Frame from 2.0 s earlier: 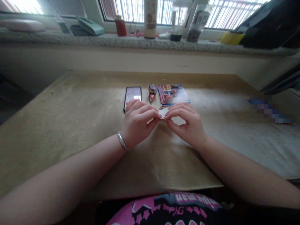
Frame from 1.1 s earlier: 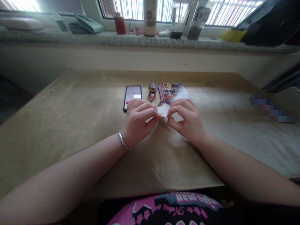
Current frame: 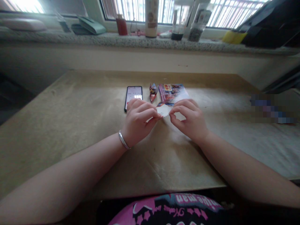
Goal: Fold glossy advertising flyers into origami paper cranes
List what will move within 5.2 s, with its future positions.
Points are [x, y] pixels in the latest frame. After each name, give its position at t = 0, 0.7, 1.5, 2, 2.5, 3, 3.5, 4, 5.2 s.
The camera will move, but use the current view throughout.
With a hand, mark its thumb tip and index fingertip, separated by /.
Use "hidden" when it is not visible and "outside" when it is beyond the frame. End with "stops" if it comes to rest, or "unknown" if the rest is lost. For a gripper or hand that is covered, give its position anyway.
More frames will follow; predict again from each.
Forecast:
folded glossy flyer sheet: [164, 111] [164, 110] [164, 116] [163, 117] [168, 121] [167, 120] [168, 118] [166, 117] [164, 116]
left hand: [162, 117]/[158, 120] [157, 113]/[156, 111] [156, 118]/[158, 122] [151, 121]/[162, 119] [158, 135]/[166, 126] [157, 128]/[160, 124] [160, 138]/[167, 124] [164, 143]/[171, 129] [163, 141]/[171, 129]
right hand: [172, 114]/[171, 116] [173, 116]/[174, 120] [173, 116]/[169, 100] [174, 114]/[170, 109] [180, 116]/[179, 119] [180, 118]/[179, 121] [180, 117]/[176, 119] [177, 117]/[172, 119] [173, 112]/[174, 108]

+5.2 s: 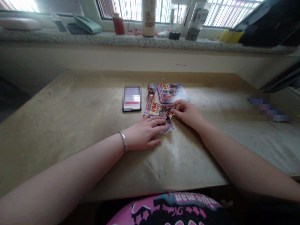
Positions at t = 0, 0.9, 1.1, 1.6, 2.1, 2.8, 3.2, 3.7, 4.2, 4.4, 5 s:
folded glossy flyer sheet: [161, 116] [162, 116] [162, 120] [161, 120] [161, 117] [156, 112] [155, 113] [156, 112] [155, 115] [155, 114] [159, 112]
left hand: [161, 140]/[169, 129] [160, 137]/[166, 127] [160, 136]/[165, 114] [163, 135]/[160, 102] [163, 135]/[159, 98] [161, 126]/[150, 92] [162, 126]/[153, 94] [158, 120]/[156, 98] [161, 120]/[160, 111] [161, 120]/[160, 108] [154, 113]/[161, 103]
right hand: [171, 111]/[171, 107] [168, 115]/[171, 114] [168, 113]/[171, 112] [165, 113]/[169, 113] [166, 112]/[170, 103] [166, 117]/[162, 113] [166, 116]/[163, 115] [168, 115]/[169, 110] [166, 117]/[162, 114] [166, 116]/[163, 115] [169, 114]/[166, 111]

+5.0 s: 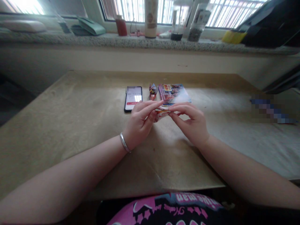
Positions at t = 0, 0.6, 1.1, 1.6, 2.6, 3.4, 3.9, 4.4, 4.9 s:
left hand: [157, 114]/[164, 103] [160, 114]/[169, 106] [167, 120]/[170, 107] [165, 116]/[163, 115] [161, 114]/[158, 114] [162, 120]/[161, 118] [162, 118]/[159, 119] [163, 119]/[159, 121] [162, 118]/[158, 123]
right hand: [171, 114]/[169, 112] [170, 114]/[167, 112] [169, 116]/[168, 116] [166, 118]/[164, 116] [171, 114]/[172, 112] [167, 120]/[165, 122] [166, 119]/[165, 122] [165, 121]/[165, 122] [169, 119]/[169, 122]

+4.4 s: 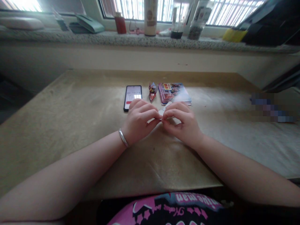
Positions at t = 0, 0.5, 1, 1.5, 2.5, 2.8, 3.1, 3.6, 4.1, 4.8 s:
folded glossy flyer sheet: [163, 111] [163, 111] [164, 110] [163, 108] [161, 103] [162, 102] [163, 101] [163, 100] [165, 112] [165, 115]
left hand: [162, 118]/[158, 120] [161, 117]/[157, 122] [163, 117]/[155, 120] [161, 117]/[154, 120] [150, 109]/[154, 108] [150, 108]/[153, 108] [152, 110]/[155, 110] [150, 109]/[151, 107] [153, 118]/[157, 112] [161, 128]/[168, 128]
right hand: [164, 120]/[164, 121] [169, 118]/[168, 121] [171, 117]/[170, 119] [170, 115]/[170, 117] [167, 114]/[169, 116] [170, 105]/[176, 109] [174, 102]/[175, 102] [173, 104]/[172, 106] [175, 116]/[169, 114] [173, 114]/[171, 115]

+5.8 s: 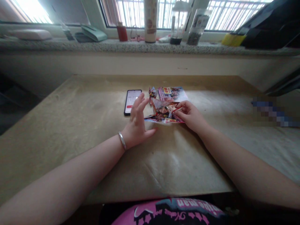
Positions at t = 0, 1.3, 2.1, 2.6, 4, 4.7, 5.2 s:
folded glossy flyer sheet: [163, 112] [164, 113] [162, 114] [162, 120] [163, 122] [164, 120] [161, 117]
left hand: [159, 129]/[150, 100] [156, 121]/[154, 103] [156, 123]/[156, 121] [159, 131]/[161, 123] [155, 131]/[163, 113] [158, 123]/[157, 117] [158, 128]/[156, 114]
right hand: [174, 113]/[177, 109] [170, 112]/[173, 115] [170, 116]/[170, 113] [171, 122]/[168, 115] [169, 117]/[172, 116] [171, 113]/[175, 113] [169, 115]/[172, 115]

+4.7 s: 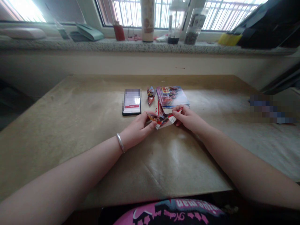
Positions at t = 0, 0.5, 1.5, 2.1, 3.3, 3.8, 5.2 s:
folded glossy flyer sheet: [163, 119] [160, 116] [162, 113] [159, 112] stops
left hand: [156, 123]/[156, 116] [157, 127]/[154, 113] [153, 125]/[152, 111] [153, 119]/[152, 106] [151, 115]/[150, 114] [153, 118]/[154, 114] [159, 124]/[160, 117]
right hand: [169, 112]/[174, 112] [167, 114]/[171, 114] [168, 118]/[169, 107] [168, 115]/[170, 119] [164, 115]/[170, 118] [163, 118]/[168, 117] [158, 123]/[160, 120]

